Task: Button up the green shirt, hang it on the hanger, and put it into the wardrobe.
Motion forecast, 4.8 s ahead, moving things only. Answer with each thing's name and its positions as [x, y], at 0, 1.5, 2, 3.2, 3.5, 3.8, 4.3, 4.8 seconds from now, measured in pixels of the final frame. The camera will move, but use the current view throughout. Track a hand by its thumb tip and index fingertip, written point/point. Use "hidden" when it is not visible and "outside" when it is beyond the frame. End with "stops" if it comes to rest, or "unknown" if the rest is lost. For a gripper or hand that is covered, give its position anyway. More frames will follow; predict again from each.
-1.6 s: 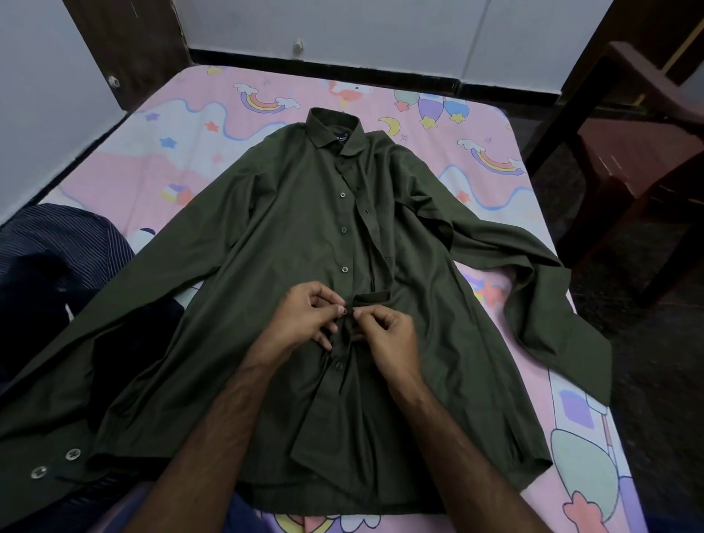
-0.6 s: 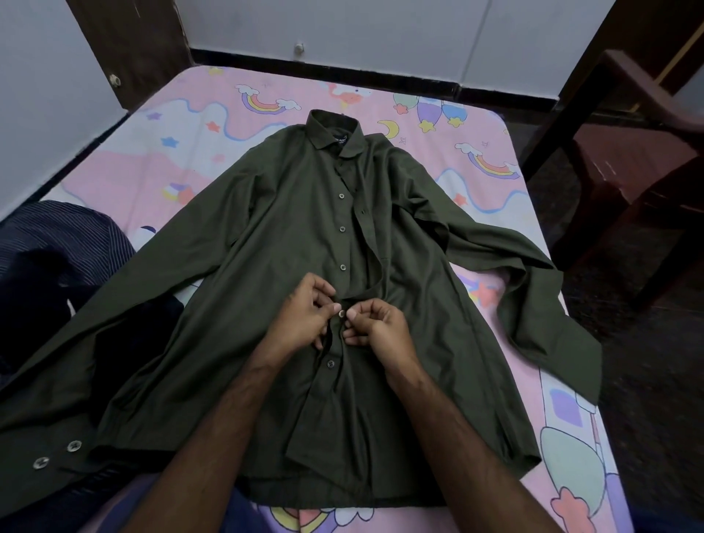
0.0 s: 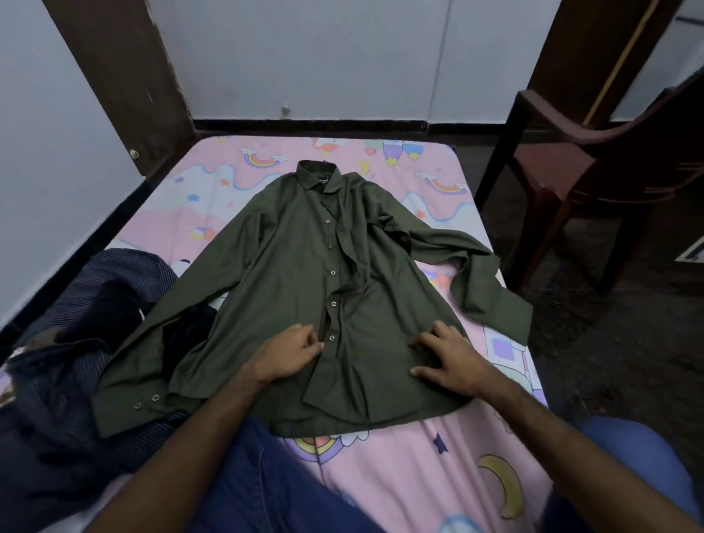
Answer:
left hand: [321, 344]/[313, 349] [336, 392]/[341, 390] [341, 442]/[336, 442] [334, 292]/[341, 289] [336, 292]/[337, 286] [335, 290]/[334, 287] stops
right hand: [410, 371]/[413, 345] [386, 399]/[384, 392] [378, 444]/[364, 437] [332, 293]/[351, 288] [351, 288]/[353, 289] [349, 281]/[357, 284] [339, 287]/[355, 290] [343, 286]/[350, 291]

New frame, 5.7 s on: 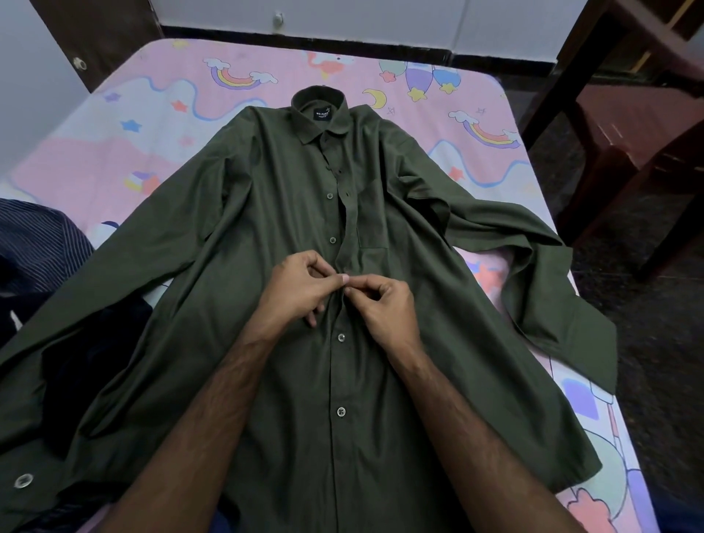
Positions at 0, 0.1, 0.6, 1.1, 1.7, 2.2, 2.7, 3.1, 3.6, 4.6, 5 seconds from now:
green button-up shirt: [336, 297] [335, 297] [336, 296] [336, 295] [339, 293] [336, 293] [337, 293] [338, 294] [331, 286] stops
left hand: [343, 276]/[329, 278] [332, 278]/[327, 277] [332, 276]/[327, 261] [328, 261]/[327, 241] [335, 232]/[336, 230] [334, 235]/[333, 232] [339, 225]/[334, 233] [332, 233]/[322, 226] [240, 156]/[205, 132] [306, 154]/[329, 125] [300, 150]/[272, 94]
right hand: [351, 290]/[341, 282] [347, 287]/[342, 282] [350, 282]/[349, 282] [366, 238]/[368, 244] [367, 232]/[378, 237] [341, 236]/[346, 235] [342, 238]/[345, 242] [343, 236]/[346, 240] [399, 146]/[427, 133] [391, 146]/[380, 97] [363, 149]/[383, 107]

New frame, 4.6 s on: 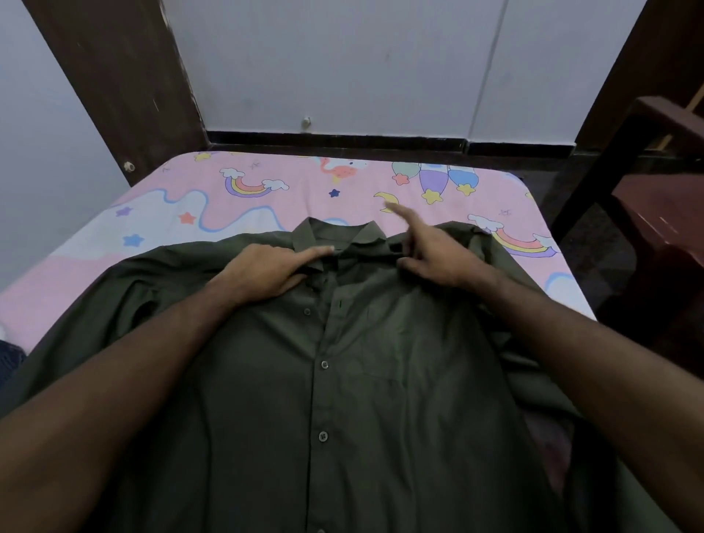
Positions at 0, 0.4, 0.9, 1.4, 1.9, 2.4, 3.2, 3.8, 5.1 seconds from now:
green button-up shirt: [327, 429] [325, 423] [324, 422] [324, 422] [324, 425] [324, 427] [325, 426] [325, 423] [290, 521]
left hand: [306, 272]/[331, 241] [302, 262]/[275, 207] [305, 314]/[315, 308] [315, 311]/[312, 311] [315, 317]/[314, 315] [317, 318]/[319, 315] [321, 314]/[319, 318] [322, 327]/[316, 313] unknown
right hand: [401, 262]/[387, 212] [371, 262]/[393, 216] [316, 309]/[344, 295] [338, 307]/[348, 316] [352, 320]/[350, 325] [327, 318]/[334, 319] [322, 325]/[330, 323] [330, 335]/[329, 324] unknown

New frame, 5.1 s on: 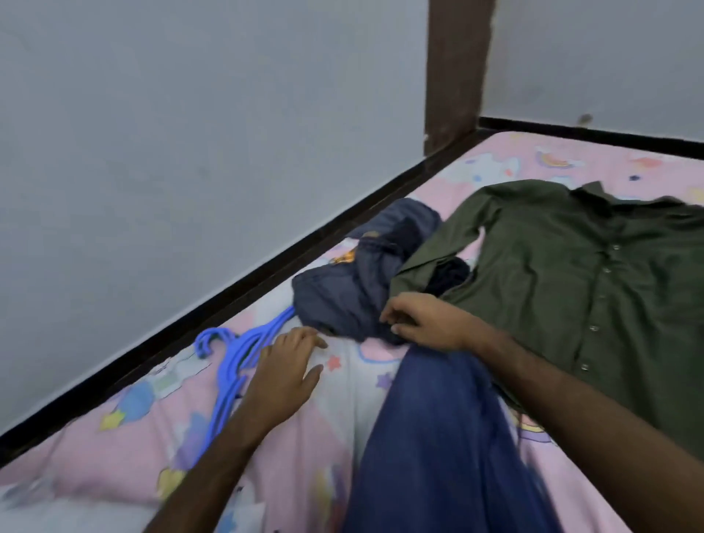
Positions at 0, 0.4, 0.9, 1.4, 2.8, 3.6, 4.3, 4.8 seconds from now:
green button-up shirt: [600, 302] [600, 302] [600, 302] [600, 302] [600, 302] [600, 302] [575, 319] [615, 289]
blue plastic hanger: [236, 363] [234, 376] [209, 371] [218, 323] [496, 243] [640, 277] [693, 232] outside
blue plastic hanger: [240, 368] [241, 379] [219, 374] [232, 327] [312, 383] hidden hidden hidden
dark striped shirt: [357, 275] [357, 275] [372, 253] [369, 263] [369, 263] [369, 263] [369, 263] hidden
left hand: [319, 368]/[322, 349] [275, 395]/[274, 377] [240, 387]/[233, 398] [251, 336]/[249, 342] [419, 273]/[443, 268] [568, 242]/[582, 250] [595, 201]/[576, 185] [649, 123]/[640, 129]
right hand: [399, 330]/[387, 322] [339, 377]/[324, 335] [344, 308]/[365, 265] [349, 300]/[343, 300] [593, 284]/[573, 258] outside/[696, 271] outside outside

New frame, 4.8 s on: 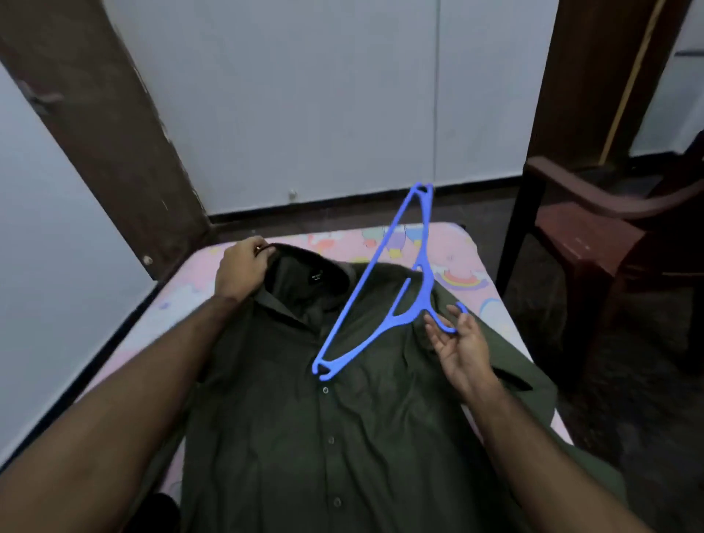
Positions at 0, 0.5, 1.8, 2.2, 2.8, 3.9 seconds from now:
green button-up shirt: [336, 429] [266, 464] outside hidden hidden hidden
blue plastic hanger: [387, 284] outside outside outside hidden hidden
left hand: [271, 247]/[270, 253] outside/[151, 7] unknown
right hand: [462, 314]/[449, 310] outside unknown

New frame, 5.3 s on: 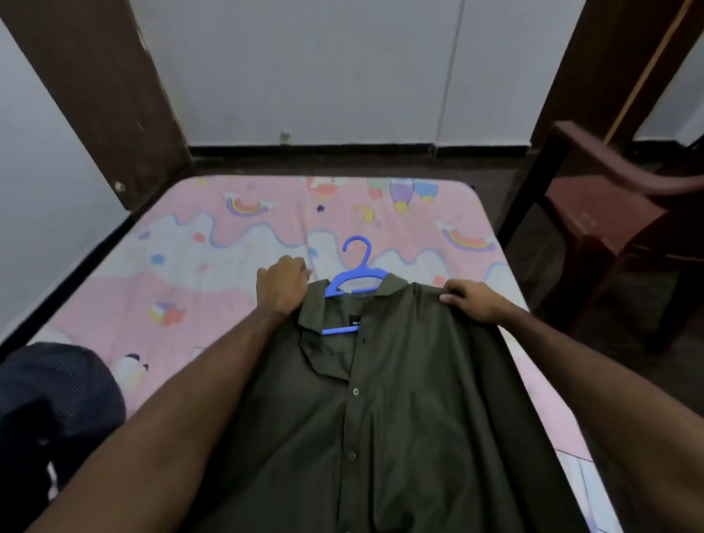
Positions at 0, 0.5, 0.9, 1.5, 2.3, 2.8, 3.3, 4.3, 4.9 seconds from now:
green button-up shirt: [357, 445] [354, 468] [351, 458] stops
left hand: [304, 270]/[302, 276] [320, 353]/[300, 346] [334, 309]/[335, 314] [351, 354]/[344, 348] [348, 354]/[347, 349] [345, 355]/[345, 351] [344, 356]/[344, 354] [343, 357]/[345, 351] [352, 353]/[347, 353]
right hand: [441, 298]/[450, 306] [383, 327]/[379, 326] [355, 345]/[380, 337] [368, 355]/[385, 346] [366, 346]/[384, 348] [365, 349]/[376, 355] [356, 356]/[359, 356] [355, 358]/[357, 355] [362, 366]/[356, 361]

